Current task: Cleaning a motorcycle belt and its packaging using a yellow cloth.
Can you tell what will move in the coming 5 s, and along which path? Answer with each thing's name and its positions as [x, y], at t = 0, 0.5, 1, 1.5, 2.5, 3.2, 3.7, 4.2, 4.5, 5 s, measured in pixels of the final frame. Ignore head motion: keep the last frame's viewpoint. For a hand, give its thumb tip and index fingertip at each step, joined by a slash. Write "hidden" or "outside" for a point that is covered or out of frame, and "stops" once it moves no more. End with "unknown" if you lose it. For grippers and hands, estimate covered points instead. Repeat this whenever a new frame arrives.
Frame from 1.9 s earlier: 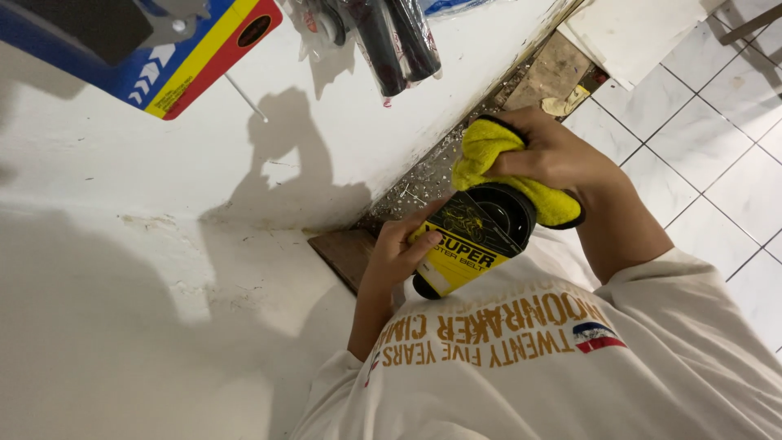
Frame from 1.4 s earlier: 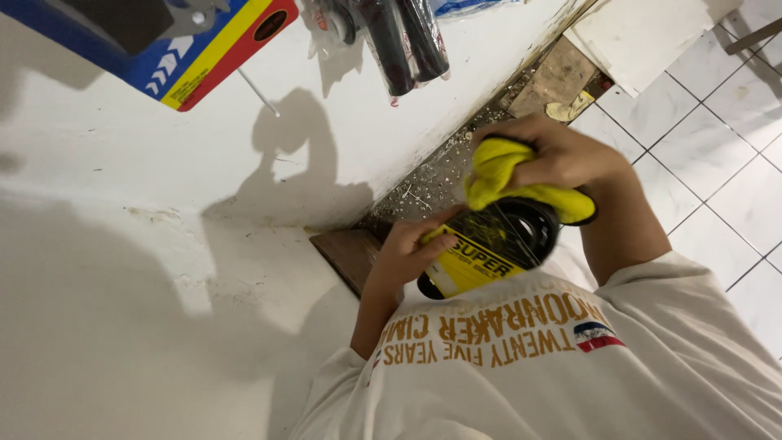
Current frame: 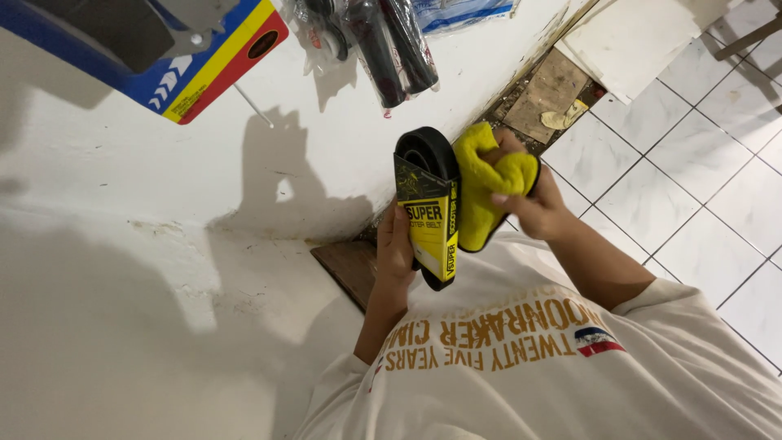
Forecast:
black scooter belt in yellow-black sleeve: [428, 208] [423, 204] [420, 196] [427, 171] [427, 159] [414, 160] [403, 163] [417, 168] [417, 169] [416, 162]
yellow cloth with black edging: [489, 181] [493, 181] [478, 188] [439, 213] [457, 205] [453, 193] [452, 190] [423, 204] [424, 204] [429, 200]
left hand: [399, 208]/[413, 188] [393, 208]/[399, 183] [396, 202]/[402, 178] [423, 217]/[414, 198] [404, 216]/[419, 208] [409, 205]/[418, 201] [409, 203]/[409, 200] [418, 211]/[406, 193] [415, 216]/[407, 198] [412, 207]/[402, 194]
right hand: [495, 198]/[484, 171] [496, 183]/[499, 130] [492, 184]/[492, 139] [442, 225]/[441, 188] [474, 152]/[484, 133] [483, 134]/[486, 130] [480, 176]/[482, 137] [435, 244]/[412, 216] [436, 243]/[415, 201] [448, 218]/[435, 181]

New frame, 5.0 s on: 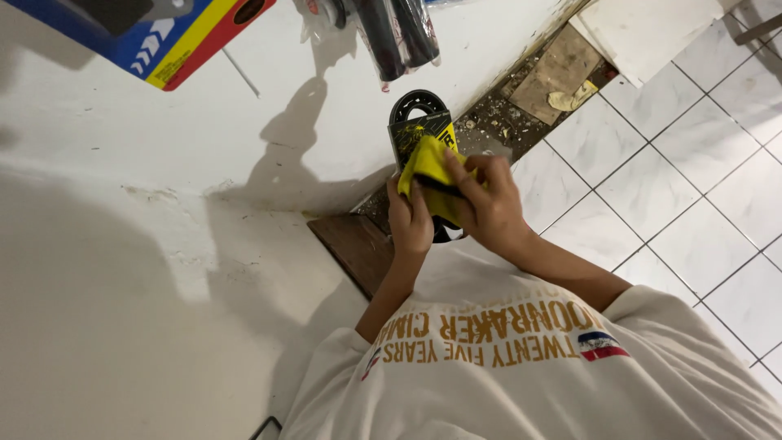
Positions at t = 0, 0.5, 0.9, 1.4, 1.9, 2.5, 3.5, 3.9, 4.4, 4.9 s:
black scooter belt in yellow-black sleeve: [423, 137] [424, 138] [444, 174] [448, 163] [443, 159] [442, 179] [455, 160] [451, 162] [455, 173] [448, 175]
yellow cloth with black edging: [434, 178] [431, 178] [474, 130] [454, 161] [441, 165] [461, 148] [452, 171] [458, 163] [485, 124] [483, 146]
left hand: [415, 184]/[406, 170] [394, 190]/[410, 175] [425, 193]/[429, 182] [422, 202]/[428, 183] [431, 212]/[429, 186] [431, 222]/[418, 180] [450, 215]/[430, 177] [452, 211]/[426, 175] [458, 204]/[439, 183] [462, 203]/[443, 187]
right hand: [452, 198]/[443, 158] [429, 220]/[420, 173] [461, 173]/[466, 121] [459, 188]/[446, 151] [434, 209]/[417, 175] [464, 172]/[446, 147] [441, 187]/[428, 171] [448, 184]/[432, 175] [502, 145]/[489, 109] [501, 138]/[537, 102]

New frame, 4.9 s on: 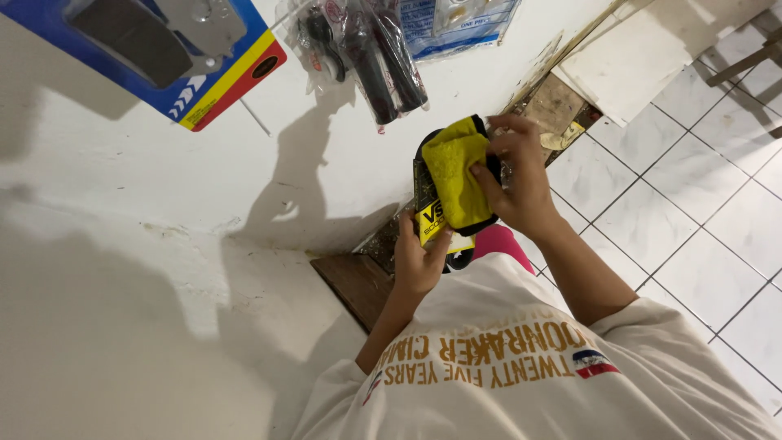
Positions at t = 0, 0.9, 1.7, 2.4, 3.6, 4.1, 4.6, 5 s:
black scooter belt in yellow-black sleeve: [435, 203] [448, 203] [429, 189] [434, 178] [437, 179] [444, 200] [435, 194] [435, 191]
yellow cloth with black edging: [461, 174] [483, 172] [481, 159] [443, 192] [426, 210] [486, 144] [464, 157] [475, 151]
left hand: [449, 228]/[431, 214] [449, 234]/[432, 214] [433, 223]/[421, 207] [433, 230]/[423, 207] [438, 231]/[425, 205] [441, 232]/[433, 208] [450, 249]/[433, 202] [449, 256]/[427, 201]
right hand: [477, 166]/[503, 133] [480, 148]/[497, 124] [470, 179]/[518, 124] [445, 223]/[444, 206] [447, 224]/[462, 209] [468, 175]/[476, 147] [466, 176]/[471, 146] [470, 172]/[475, 135]

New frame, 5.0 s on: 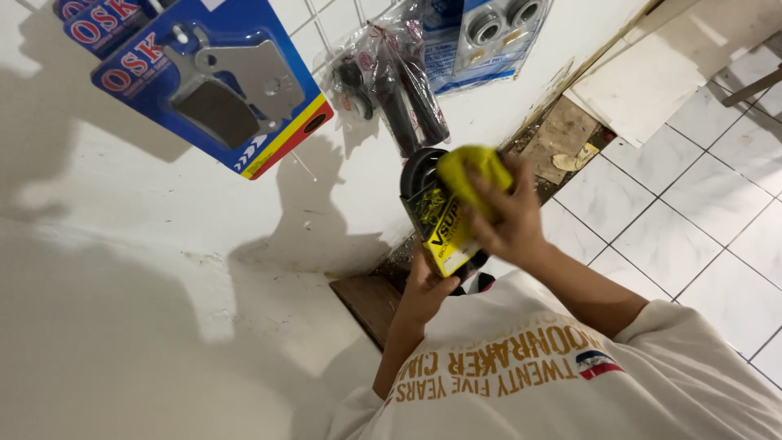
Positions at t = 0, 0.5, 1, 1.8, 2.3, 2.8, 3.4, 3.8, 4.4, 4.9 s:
black scooter belt in yellow-black sleeve: [440, 218] [443, 197] [440, 190] [438, 192] [427, 201] stops
yellow cloth with black edging: [475, 178] [437, 241] [450, 235] [449, 245] [477, 185] [448, 222] [455, 237] [452, 248] [485, 239] [475, 242]
right hand: [472, 199]/[474, 164] [457, 246]/[443, 222] [465, 266]/[447, 245] [468, 275]/[446, 258] [477, 231]/[460, 204] [463, 233]/[445, 212] [477, 255]/[458, 246] [476, 268]/[454, 254] [509, 255]/[489, 247] [501, 261]/[476, 252]

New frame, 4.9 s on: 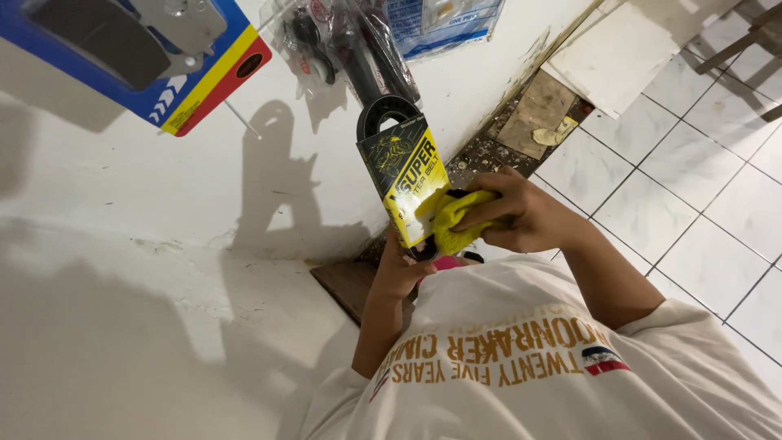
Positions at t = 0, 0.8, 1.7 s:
black scooter belt in yellow-black sleeve: [406, 177] [419, 175] [418, 167]
yellow cloth with black edging: [459, 219] [442, 238] [440, 221]
left hand: [436, 268]/[409, 205] [447, 277]/[431, 206] [442, 272]/[427, 206]
right hand: [486, 238]/[461, 228] [467, 262]/[444, 253] [465, 240]/[442, 225]

